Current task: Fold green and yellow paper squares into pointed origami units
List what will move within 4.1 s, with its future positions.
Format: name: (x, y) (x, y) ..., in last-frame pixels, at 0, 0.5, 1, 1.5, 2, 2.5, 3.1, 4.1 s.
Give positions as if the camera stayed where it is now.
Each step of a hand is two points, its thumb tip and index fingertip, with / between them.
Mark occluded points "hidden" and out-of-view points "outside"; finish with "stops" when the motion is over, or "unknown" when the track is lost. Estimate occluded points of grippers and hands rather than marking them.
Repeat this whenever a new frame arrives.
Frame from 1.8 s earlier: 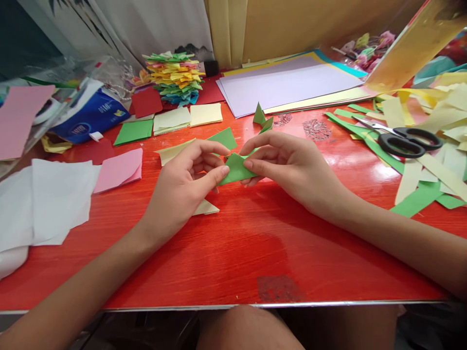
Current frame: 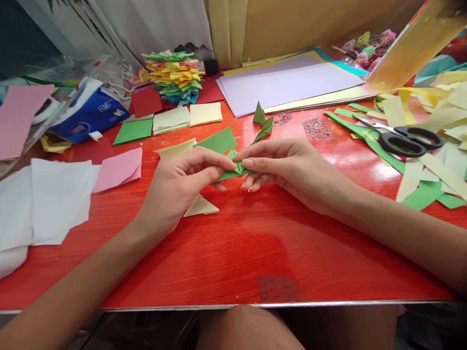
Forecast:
left hand: (225, 168)/(235, 166) (233, 169)/(233, 166) (233, 176)/(234, 171) (232, 180)/(231, 171) (240, 182)/(242, 165) (238, 182)/(249, 152) (238, 182)/(254, 162) (230, 163)/(238, 162)
right hand: (245, 163)/(236, 161) (244, 168)/(237, 165) (246, 172)/(236, 171) (247, 168)/(233, 155) (244, 165)/(251, 184) (245, 165)/(242, 182) (246, 160)/(237, 184) (238, 168)/(243, 186)

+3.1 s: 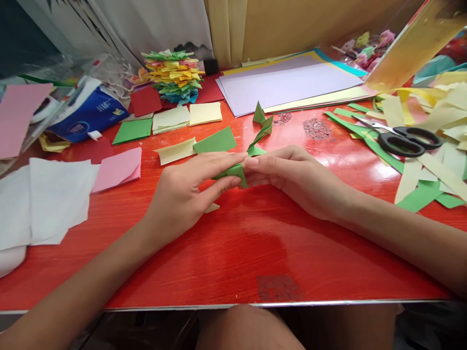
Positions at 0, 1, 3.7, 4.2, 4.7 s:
green origami unit: (236, 173) (231, 163) (309, 110) stops
left hand: (238, 182)/(253, 161) (229, 162)/(237, 162) unknown
right hand: (245, 160)/(237, 184) (237, 168)/(243, 186) unknown

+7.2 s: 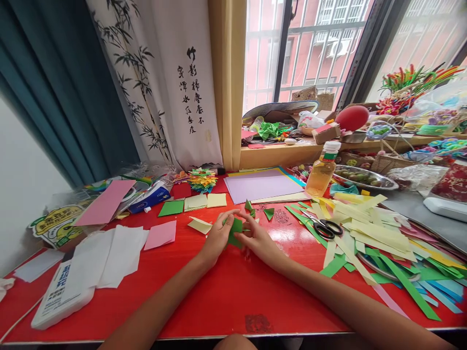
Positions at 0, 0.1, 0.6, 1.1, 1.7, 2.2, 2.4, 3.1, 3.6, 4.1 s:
right hand: (237, 233)/(236, 216) (241, 228)/(238, 224) (244, 221)/(238, 225) (246, 220)/(241, 226) (245, 220)/(240, 226) (243, 225)/(240, 228) (242, 225)/(239, 228) (237, 233)/(234, 226) (243, 222)/(240, 226) (241, 226)/(238, 228)

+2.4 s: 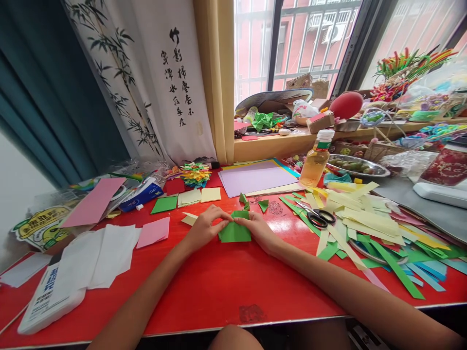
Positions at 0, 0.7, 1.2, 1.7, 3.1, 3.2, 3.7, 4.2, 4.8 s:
green paper sheet: (236, 229) (234, 232) (237, 221) (234, 226) (229, 232) (230, 234) (231, 236) (233, 238) (229, 243)
left hand: (228, 220)/(234, 222) (229, 217)/(232, 210) (230, 216)/(231, 209) (229, 215)/(230, 219) (225, 218)/(227, 222) (225, 220)/(226, 223) (226, 233)/(225, 224) (221, 235)/(229, 229) (222, 233)/(228, 229)
right hand: (235, 219)/(232, 221) (230, 227)/(228, 219) (235, 215)/(233, 219) (234, 219)/(232, 222) (233, 221)/(224, 220) (233, 222)/(224, 221) (233, 225)/(226, 221) (235, 231)/(228, 229) (233, 230)/(228, 233)

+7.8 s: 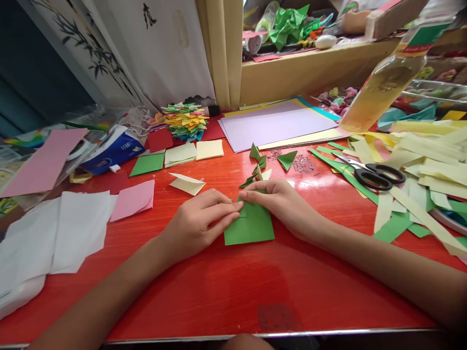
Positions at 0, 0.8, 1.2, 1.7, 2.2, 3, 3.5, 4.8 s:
green paper sheet: (249, 223) (237, 221) (238, 214) (238, 213) (235, 218) (236, 222) (238, 231) (239, 208)
left hand: (236, 214)/(247, 210) (229, 198)/(232, 181) (224, 192)/(223, 185) (221, 189)/(218, 184) (224, 190)/(228, 189) (231, 198)/(235, 196) (232, 202)/(227, 209) (223, 189)/(228, 196)
right hand: (242, 195)/(240, 204) (236, 212)/(228, 185) (238, 202)/(228, 181) (246, 194)/(229, 189) (244, 199)/(227, 195) (237, 201)/(232, 211) (235, 207)/(232, 217) (247, 197)/(232, 180)

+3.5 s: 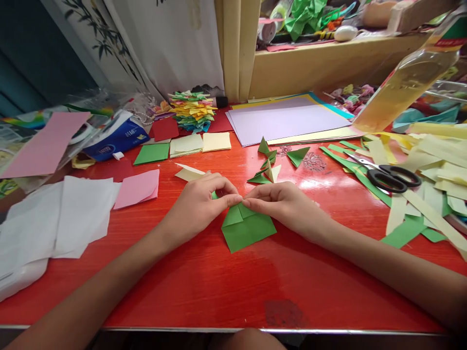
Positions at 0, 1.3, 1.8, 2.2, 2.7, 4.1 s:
green paper sheet: (247, 226) (251, 201) (248, 206) (244, 209) (246, 210) (250, 215)
left hand: (242, 195)/(237, 202) (235, 181)/(239, 189) (237, 183)/(239, 192) (237, 188)/(240, 196) (238, 187)/(238, 196) (242, 193)/(241, 203)
right hand: (246, 201)/(241, 211) (260, 190)/(244, 172) (259, 183)/(242, 181) (249, 193)/(235, 194) (249, 195)/(235, 188) (243, 205)/(254, 222)

